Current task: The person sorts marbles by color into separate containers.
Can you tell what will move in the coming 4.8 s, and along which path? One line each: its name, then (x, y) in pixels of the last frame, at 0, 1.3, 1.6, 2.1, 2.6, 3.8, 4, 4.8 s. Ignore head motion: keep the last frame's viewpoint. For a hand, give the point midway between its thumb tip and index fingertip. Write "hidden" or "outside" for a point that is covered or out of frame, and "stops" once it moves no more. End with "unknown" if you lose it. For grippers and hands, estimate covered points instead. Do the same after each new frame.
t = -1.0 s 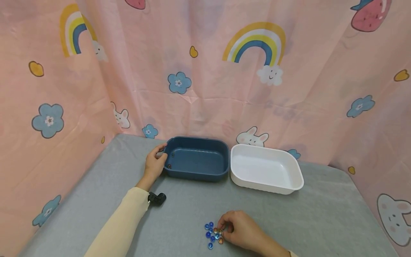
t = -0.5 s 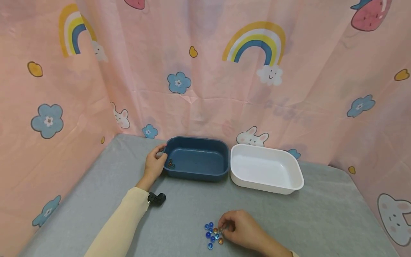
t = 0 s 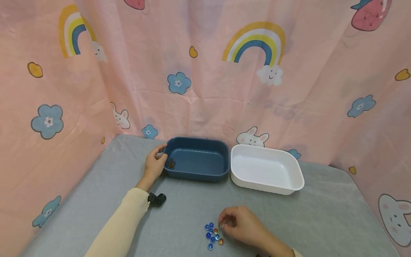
amber glass marble: (221, 225) (217, 196) (215, 187) (212, 173) (208, 163) (199, 149) (199, 150) (197, 158)
right hand: (227, 225) (224, 194) (222, 186) (218, 174) (213, 165) (204, 150) (204, 150) (202, 159)

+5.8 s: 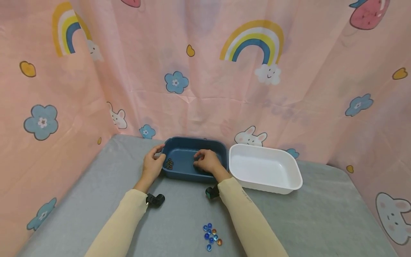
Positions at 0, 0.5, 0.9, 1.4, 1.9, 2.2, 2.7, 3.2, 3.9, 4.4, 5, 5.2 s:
right hand: (200, 160) (199, 156) (199, 153) (196, 148) (203, 155) (203, 162) (206, 179) (215, 198) (222, 231) (223, 240) stops

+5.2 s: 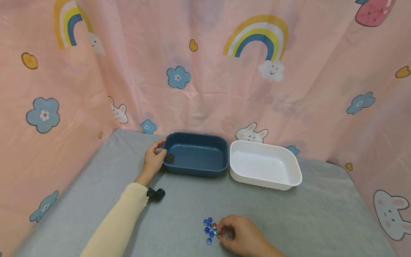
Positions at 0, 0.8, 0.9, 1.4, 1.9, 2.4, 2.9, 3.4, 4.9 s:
amber glass marble: (219, 236) (220, 236) (220, 236) (220, 236) (220, 236) (220, 236) (221, 233) (222, 228) (209, 163)
right hand: (224, 235) (225, 237) (225, 236) (225, 236) (224, 236) (225, 236) (228, 233) (229, 229) (214, 163)

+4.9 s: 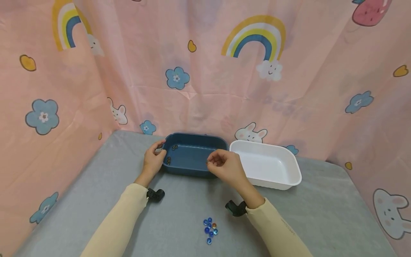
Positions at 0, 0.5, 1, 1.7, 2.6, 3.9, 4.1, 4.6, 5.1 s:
amber glass marble: (208, 163) (200, 152) (196, 147) (192, 146) (193, 154) (189, 157) (189, 157) (189, 157) hidden
right hand: (213, 163) (204, 153) (201, 147) (198, 147) (198, 155) (199, 156) (197, 152) stops

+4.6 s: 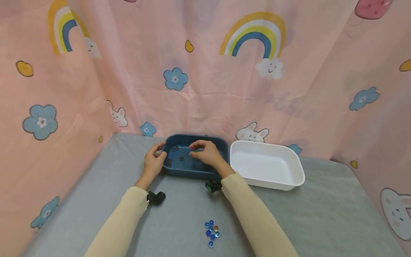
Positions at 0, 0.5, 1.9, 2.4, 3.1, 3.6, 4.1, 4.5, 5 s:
right hand: (196, 150) (197, 153) (215, 202) (220, 218) (221, 228) stops

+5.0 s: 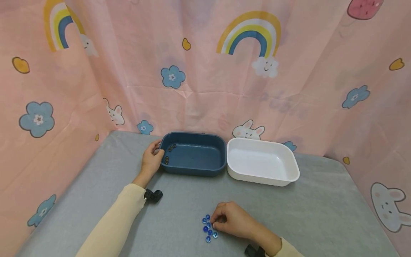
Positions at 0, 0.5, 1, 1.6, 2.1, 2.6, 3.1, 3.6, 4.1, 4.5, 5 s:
amber glass marble: (213, 223) (213, 221) (214, 216) (214, 201) (213, 188) (212, 175) (208, 164) (202, 155) (197, 151) (195, 149) (194, 148)
right hand: (218, 224) (218, 221) (219, 215) (218, 201) (218, 188) (216, 175) (212, 164) (207, 155) (202, 152) (201, 148) (199, 148)

